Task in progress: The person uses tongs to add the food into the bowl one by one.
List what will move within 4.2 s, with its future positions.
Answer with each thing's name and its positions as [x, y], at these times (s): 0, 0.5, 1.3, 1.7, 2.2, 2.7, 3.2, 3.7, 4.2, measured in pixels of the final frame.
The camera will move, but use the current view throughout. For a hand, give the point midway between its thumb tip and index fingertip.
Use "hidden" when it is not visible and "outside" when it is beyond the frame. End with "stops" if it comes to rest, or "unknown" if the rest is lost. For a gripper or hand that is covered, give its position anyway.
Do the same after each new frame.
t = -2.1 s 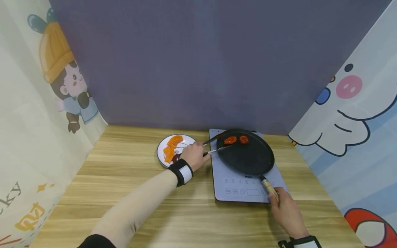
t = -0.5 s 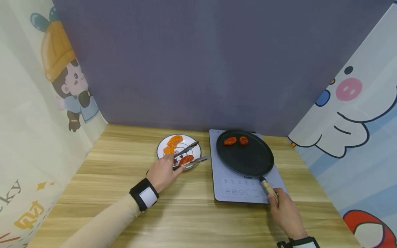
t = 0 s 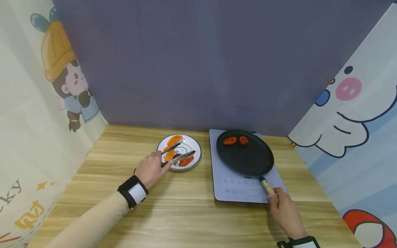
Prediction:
metal tongs: [173, 155] [166, 154] [165, 146] [166, 145] [168, 144] [171, 146] stops
orange food piece: [174, 140] [174, 140] [174, 140] [174, 140] [178, 141] [180, 143] [180, 143] [183, 143] [185, 143]
left hand: [166, 161] [159, 160] [159, 153] [160, 152] [162, 151] [166, 153] stops

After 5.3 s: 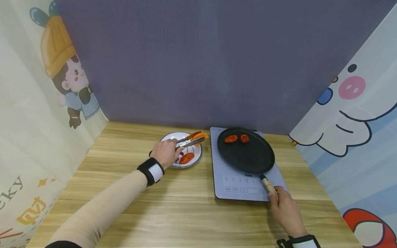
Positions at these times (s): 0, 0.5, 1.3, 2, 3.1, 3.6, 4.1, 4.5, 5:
metal tongs: [185, 143] [198, 144] [220, 149] [229, 148] [239, 148] [237, 149] [235, 149] [237, 147] [239, 147]
orange food piece: [200, 137] [214, 140] [238, 144] [244, 145] [250, 147] [249, 147] [250, 148] [252, 147] [253, 146]
left hand: [180, 149] [194, 151] [217, 155] [226, 153] [237, 152] [235, 154] [232, 154] [235, 153] [236, 152]

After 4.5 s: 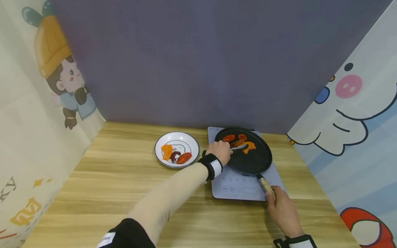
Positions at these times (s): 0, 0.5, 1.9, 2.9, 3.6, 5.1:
metal tongs: [234, 147] [236, 146] [217, 160] [189, 166] [174, 162] [177, 158]
left hand: [232, 152] [233, 152] [211, 166] [181, 171] [168, 172] [170, 166]

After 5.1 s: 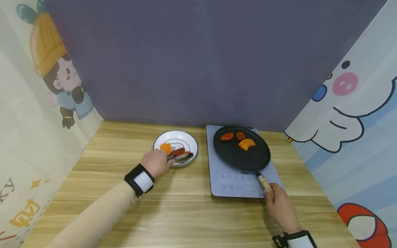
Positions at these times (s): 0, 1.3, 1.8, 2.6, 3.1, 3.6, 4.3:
metal tongs: [176, 157] [177, 153] [176, 154] [177, 152] [181, 150] [188, 147] [203, 147]
red chicken wing: [184, 154] [184, 150] [184, 150] [186, 147] [190, 145] [201, 141] [217, 142]
left hand: [169, 164] [170, 161] [171, 162] [170, 162] [172, 160] [181, 156] [197, 154]

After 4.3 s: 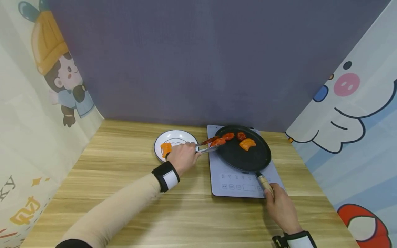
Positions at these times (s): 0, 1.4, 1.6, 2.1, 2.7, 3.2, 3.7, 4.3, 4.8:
metal tongs: [204, 147] [221, 146] [221, 146] [217, 148] [219, 148] [214, 154] [208, 162] [195, 168] [186, 167]
red chicken wing: [218, 142] [231, 144] stops
left hand: [198, 154] [216, 151] [217, 152] [212, 155] [214, 155] [208, 160] [202, 168] [188, 175] [180, 174]

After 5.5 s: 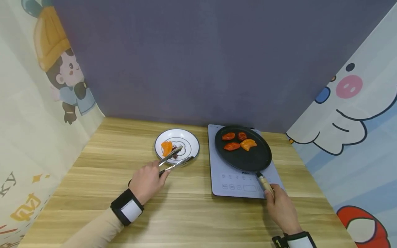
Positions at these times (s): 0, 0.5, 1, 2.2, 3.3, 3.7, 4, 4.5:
metal tongs: [170, 162] [164, 160] [166, 159] [168, 157] [173, 156] stops
dark purple octopus tentacle: [175, 153] [175, 153] [175, 153] [178, 153] [179, 151] [179, 151] [181, 149] [183, 149]
left hand: [163, 172] [157, 171] [159, 170] [162, 166] [167, 165] stops

